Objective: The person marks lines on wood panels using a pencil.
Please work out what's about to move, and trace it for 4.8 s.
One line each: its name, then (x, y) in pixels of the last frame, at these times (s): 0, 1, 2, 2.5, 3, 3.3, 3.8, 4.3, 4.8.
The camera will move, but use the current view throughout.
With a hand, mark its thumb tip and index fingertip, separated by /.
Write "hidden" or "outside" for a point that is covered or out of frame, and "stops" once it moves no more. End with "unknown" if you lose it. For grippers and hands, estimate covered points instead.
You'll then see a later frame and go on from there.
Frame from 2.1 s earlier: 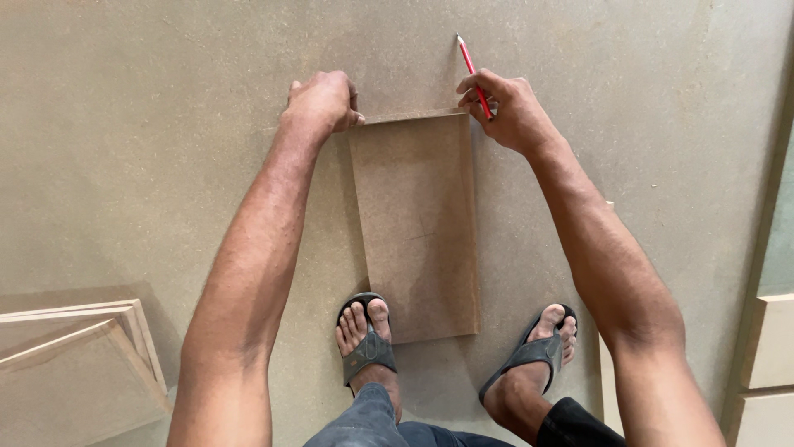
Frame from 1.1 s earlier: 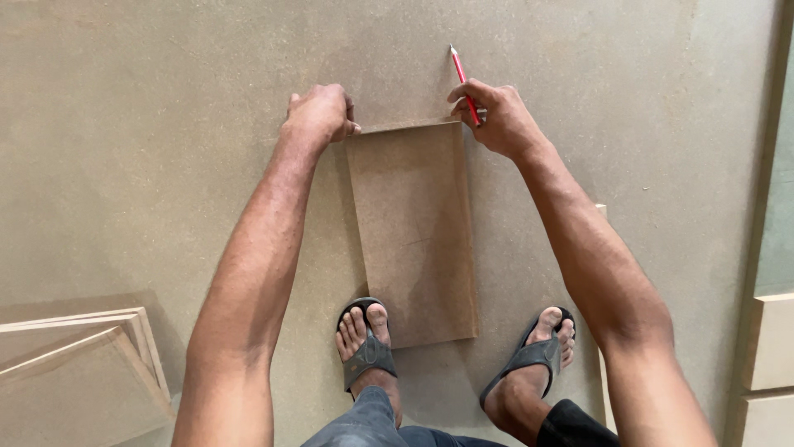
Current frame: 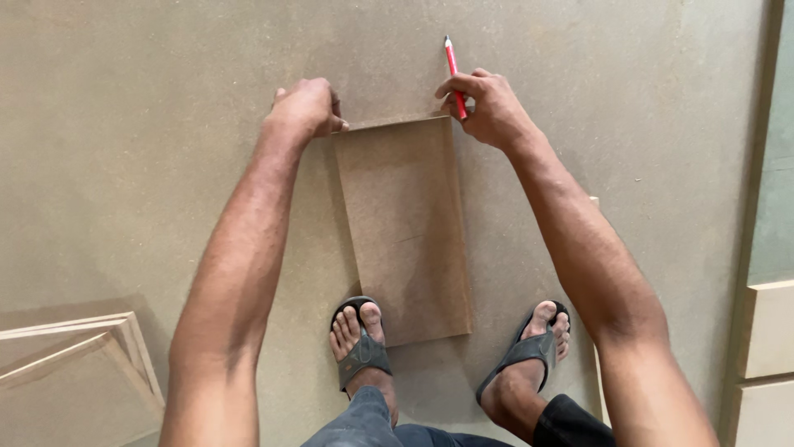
red pencil: (455, 77) (477, 85) (461, 148) (452, 152) (450, 150) (490, 128) (527, 99) (566, 85) (571, 86)
rectangular brown MDF panel: (404, 232) (404, 232) (404, 232) (404, 232) (404, 232) (404, 232) (397, 217) (356, 144) (370, 198)
thin wooden strip: (385, 120) (369, 132) (368, 127) (366, 129) (366, 131) (361, 129) (444, 60) (516, 57) (492, 49)
left hand: (345, 130)/(335, 123) (418, 119)/(431, 112) (422, 118)/(438, 109) (419, 125)/(434, 110) (419, 123)/(434, 110) (415, 116)/(432, 108) (422, 323)/(480, 295) (460, 232)/(457, 168) (443, 169)/(424, 130)
right hand: (451, 103)/(441, 94) (471, 107)/(460, 77) (463, 155)/(445, 140) (453, 158)/(438, 141) (451, 157)/(440, 141) (486, 135)/(475, 120) (504, 110)/(506, 110) (543, 83)/(549, 86) (538, 99)/(546, 103)

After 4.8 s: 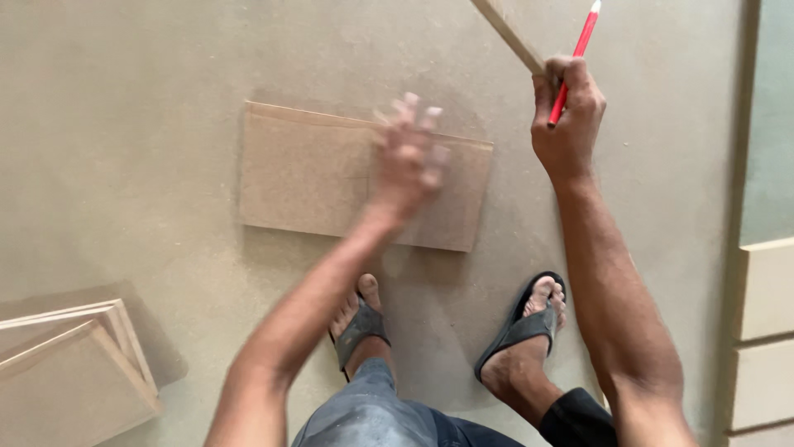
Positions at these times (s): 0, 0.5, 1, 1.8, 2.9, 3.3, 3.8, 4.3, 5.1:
red pencil: (576, 61) (495, 91) (480, 123) (475, 81) (413, 69) (413, 70) stops
rectangular brown MDF panel: (362, 178) (413, 202) (419, 158) stops
thin wooden strip: (494, 19) (361, 92) (404, 149) (404, 111) (394, 100) stops
left hand: (438, 149)/(420, 107) (357, 158)/(335, 142) (300, 154)/(302, 148) (301, 130)/(300, 126) (297, 118)/(300, 113) (295, 116)/(300, 112) (296, 116)/(300, 113) (299, 118)/(300, 114) (309, 114)/(316, 108)
right hand: (540, 75)/(548, 79) (474, 116)/(474, 108) (465, 152)/(460, 141) (459, 109)/(459, 95) (407, 90)/(403, 78) (405, 93)/(401, 79) (403, 94)/(403, 81) (402, 97)/(404, 83) (405, 100)/(403, 88)

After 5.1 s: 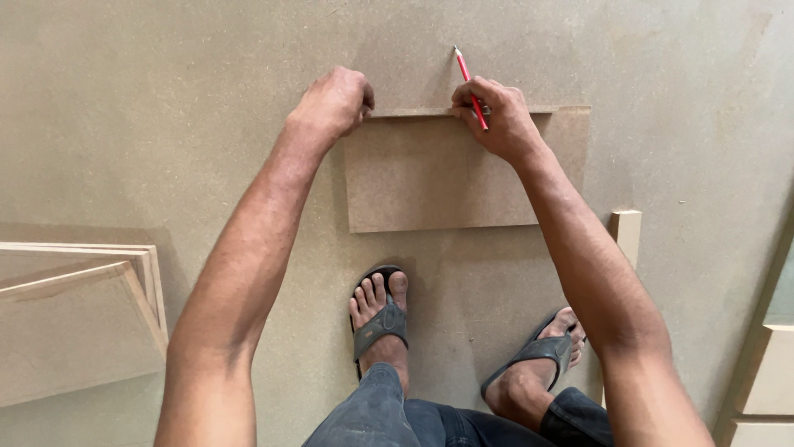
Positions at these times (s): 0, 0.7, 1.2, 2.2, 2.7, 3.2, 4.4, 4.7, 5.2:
red pencil: (470, 88) (471, 87) (459, 105) (382, 154) (443, 149) (555, 142) (520, 89) stops
rectangular brown MDF panel: (462, 170) (462, 170) (462, 170) (462, 170) (462, 170) (407, 172) (388, 169) stops
thin wooden strip: (444, 112) (444, 110) (442, 113) (441, 116) (444, 116) (430, 99) (454, 109) stops
left hand: (359, 111)/(365, 106) (360, 110)/(365, 106) (358, 111)/(366, 108) (358, 114)/(364, 113) (350, 120)/(360, 113) (362, 103)/(368, 98) (396, 120)/(410, 101) (445, 107)/(448, 105) (454, 107)/(460, 106)
right hand: (457, 111)/(458, 99) (458, 108)/(459, 98) (459, 112)/(446, 97) (379, 160)/(363, 144) (446, 150)/(429, 139) (528, 147)/(559, 121) (510, 98)/(501, 92) stops

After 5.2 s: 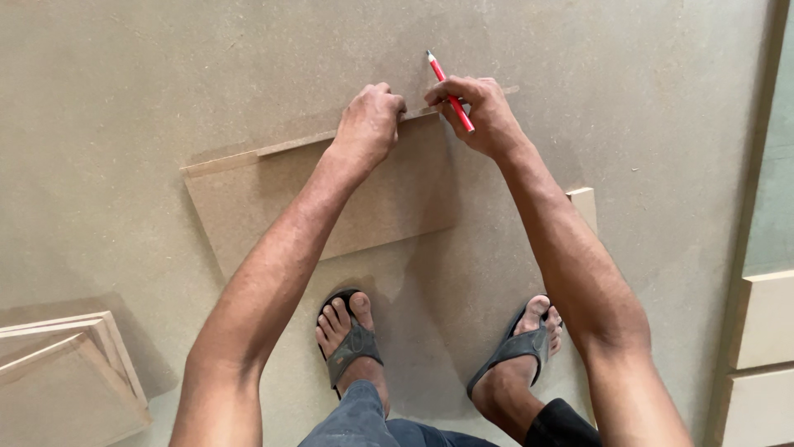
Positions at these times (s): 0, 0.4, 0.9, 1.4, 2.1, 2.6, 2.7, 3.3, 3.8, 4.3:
red pencil: (449, 92) (450, 86) (449, 86) (450, 87) (475, 92) (466, 149) (457, 150) (446, 154) (473, 114) (462, 187)
left hand: (393, 116)/(400, 113) (415, 108)/(424, 101) (417, 107)/(422, 101) (418, 109)/(424, 101) (414, 109)/(426, 103) (410, 113)/(427, 106) (412, 115)/(427, 107) (414, 119)/(424, 110) (410, 111)/(423, 102) (302, 188)/(282, 141)
right hand: (441, 104)/(429, 98) (436, 106)/(431, 93) (436, 103)/(431, 94) (436, 105)/(431, 93) (464, 101)/(453, 86) (463, 153)/(447, 136) (456, 155)/(438, 138) (447, 160)/(430, 143) (475, 133)/(462, 115) (447, 185)/(456, 179)

